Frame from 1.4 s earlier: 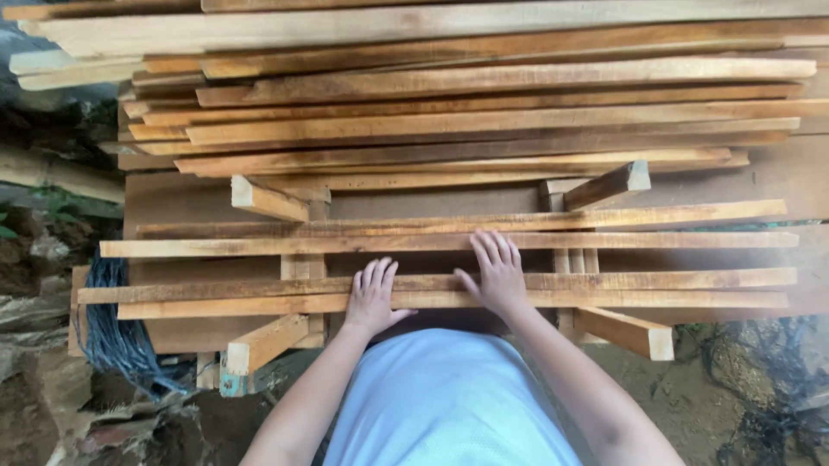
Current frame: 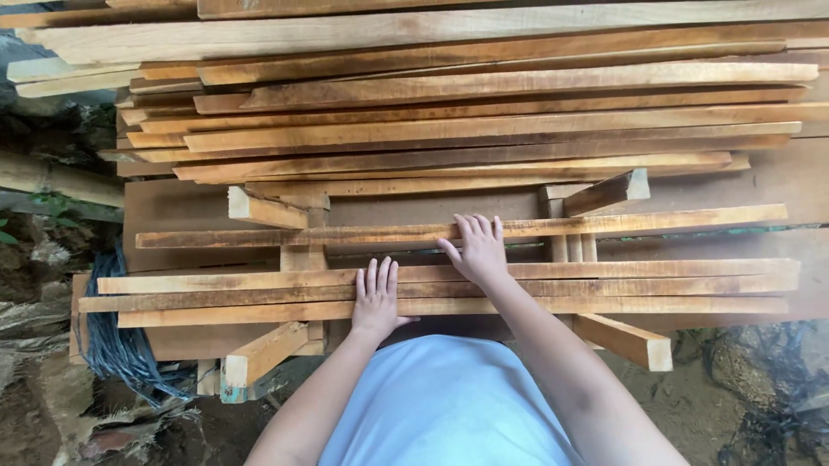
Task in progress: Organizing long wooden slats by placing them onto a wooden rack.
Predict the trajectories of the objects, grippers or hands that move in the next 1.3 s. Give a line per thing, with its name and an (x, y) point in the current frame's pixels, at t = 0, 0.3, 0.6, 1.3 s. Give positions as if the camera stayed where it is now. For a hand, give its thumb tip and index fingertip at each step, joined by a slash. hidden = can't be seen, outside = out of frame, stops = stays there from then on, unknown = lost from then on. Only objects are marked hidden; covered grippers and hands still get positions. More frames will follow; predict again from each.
long brown wooden slat: (461, 232) (463, 250) (464, 256) (470, 255)
right hand: (440, 244)/(456, 218) (443, 257)/(453, 244) (435, 267)/(459, 256) (426, 268)/(459, 255)

